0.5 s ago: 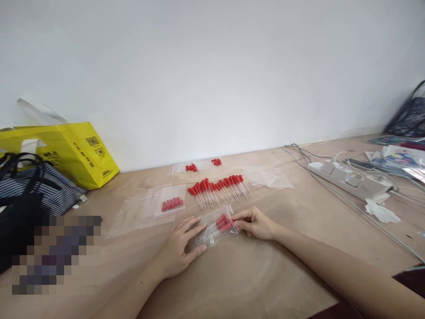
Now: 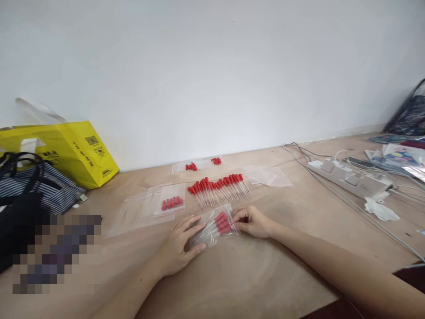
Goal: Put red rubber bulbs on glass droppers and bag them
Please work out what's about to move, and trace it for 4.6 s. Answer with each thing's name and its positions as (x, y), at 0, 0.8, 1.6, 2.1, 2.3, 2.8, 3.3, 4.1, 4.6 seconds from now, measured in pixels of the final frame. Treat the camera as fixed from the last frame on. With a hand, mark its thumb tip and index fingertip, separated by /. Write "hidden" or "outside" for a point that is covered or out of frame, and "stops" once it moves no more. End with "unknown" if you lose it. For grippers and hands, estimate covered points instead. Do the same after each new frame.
clear zip bag: (215, 227) (214, 230) (216, 229) (215, 229) (215, 228) (214, 228) (215, 230) (205, 226) (200, 223)
glass dropper with red bulb: hidden (212, 191) (239, 204) (221, 219) (211, 223) (210, 224) (210, 225) hidden hidden
left hand: (203, 245)/(206, 224) (199, 248)/(204, 226) (201, 247)/(205, 226) (201, 247)/(206, 225) (201, 247)/(205, 225) (200, 247)/(205, 224) (201, 248)/(205, 225) (189, 229)/(194, 223) (201, 247)/(210, 247)
right hand: (232, 226)/(232, 229) (208, 175)/(210, 179) (248, 189)/(251, 192) (232, 209)/(234, 208) (227, 216)/(228, 212) (223, 217)/(224, 217) (223, 217)/(234, 223) (230, 231)/(222, 223) (226, 224)/(222, 227)

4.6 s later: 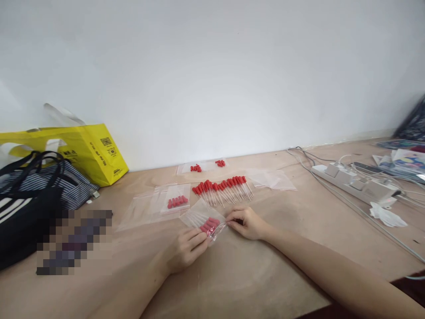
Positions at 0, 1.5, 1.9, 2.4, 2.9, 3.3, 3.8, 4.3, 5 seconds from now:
clear zip bag: (204, 221) (205, 214) (205, 214) (204, 213) (204, 215) (202, 218) (177, 196) stops
clear zip bag: hidden hidden hidden hidden hidden hidden hidden (258, 183) (227, 204)
left hand: (205, 243)/(212, 244) (200, 224)/(205, 224) (207, 223)/(213, 225) (200, 224)/(207, 225) (194, 226)/(191, 231) (200, 222)/(193, 212) (174, 204)/(171, 198) (190, 217)/(190, 218) (184, 215)/(186, 209)
right hand: (229, 223)/(225, 225) (222, 221)/(227, 224) (220, 222)/(222, 224) (219, 221)/(220, 224) (220, 221)/(223, 225) (216, 231)/(215, 231) (213, 233)/(217, 232) (253, 185)/(255, 183) (233, 212)/(229, 215)

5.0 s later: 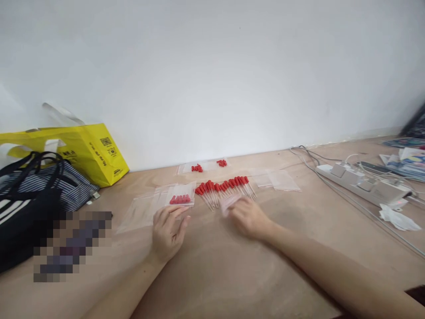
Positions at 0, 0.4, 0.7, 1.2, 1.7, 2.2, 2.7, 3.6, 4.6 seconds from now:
clear zip bag: (230, 206) (215, 240) (215, 242) (212, 243) (206, 238) (207, 234) (207, 236) (206, 234) (219, 235)
glass dropper with red bulb: hidden hidden hidden hidden hidden (250, 188) (247, 188) (228, 220) (216, 235)
left hand: (186, 217)/(188, 211) (212, 248)/(209, 221) (216, 258)/(214, 224) (214, 257)/(214, 224) (207, 252)/(207, 217) (211, 248)/(210, 220) (211, 250)/(211, 221) (213, 248)/(212, 216) (206, 244)/(212, 226)
right hand: (236, 214)/(232, 216) (221, 262)/(216, 247) (232, 238)/(228, 236) (234, 260)/(221, 248) (236, 280)/(211, 253) (226, 224)/(222, 221) (240, 178)/(239, 179) (238, 200)/(236, 207) (233, 208)/(229, 202)

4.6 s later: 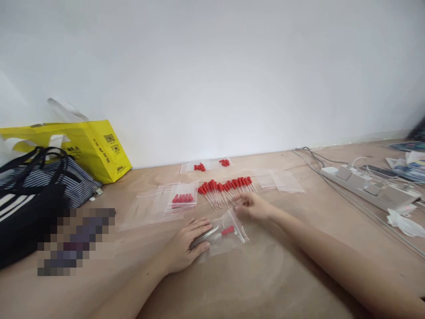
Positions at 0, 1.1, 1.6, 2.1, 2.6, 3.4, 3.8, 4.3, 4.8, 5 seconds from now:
glass dropper with red bulb: (253, 187) (257, 205) (234, 226) (223, 237) (220, 233) (220, 232) (220, 232) (220, 232) hidden hidden
glass dropper with red bulb: hidden hidden hidden hidden (253, 188) (252, 188) (251, 185) (248, 211) (226, 234) (222, 236)
right hand: (236, 208)/(232, 202) (266, 189)/(265, 188) (245, 210)/(246, 211) (237, 237)/(235, 238) (249, 194)/(248, 194) (245, 183)/(246, 183) (249, 178)/(249, 174) (252, 202)/(256, 200) (241, 234)/(236, 233) (235, 236)/(236, 234)

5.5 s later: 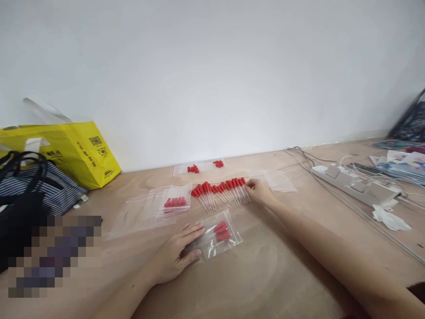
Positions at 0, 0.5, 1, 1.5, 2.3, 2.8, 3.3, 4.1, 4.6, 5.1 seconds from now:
glass dropper with red bulb: (246, 189) (249, 185) (244, 209) (225, 229) (217, 236) (216, 237) hidden hidden hidden hidden
glass dropper with red bulb: hidden hidden hidden hidden hidden (244, 190) (244, 189) (246, 205) (235, 209) (222, 220)
right hand: (245, 189)/(243, 190) (244, 182)/(246, 172) (246, 201)/(250, 194) (237, 227)/(229, 222) (233, 241)/(228, 235) (232, 239)/(232, 240) (236, 181)/(238, 180) (254, 189)/(253, 188) (246, 198)/(249, 199) (226, 213)/(231, 212)

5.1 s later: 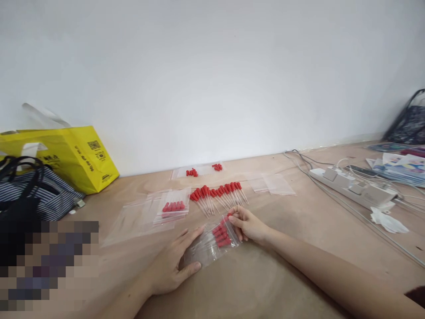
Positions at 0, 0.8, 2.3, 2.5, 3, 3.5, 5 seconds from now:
clear zip bag: (214, 242) (213, 242) (209, 239) (208, 237) stops
glass dropper with red bulb: (221, 224) (211, 233) hidden hidden hidden hidden hidden
left hand: (196, 264)/(202, 229) (196, 263)/(202, 230) (194, 241)/(202, 232) (215, 284)/(214, 258) (203, 256)/(209, 256) (198, 255)/(206, 256) (204, 250)/(212, 250)
right hand: (226, 217)/(230, 216) (222, 228)/(220, 230) (232, 235)/(228, 234) (234, 237)/(231, 234) (234, 237)/(233, 235) (233, 239)/(230, 237) (222, 247)/(220, 246)

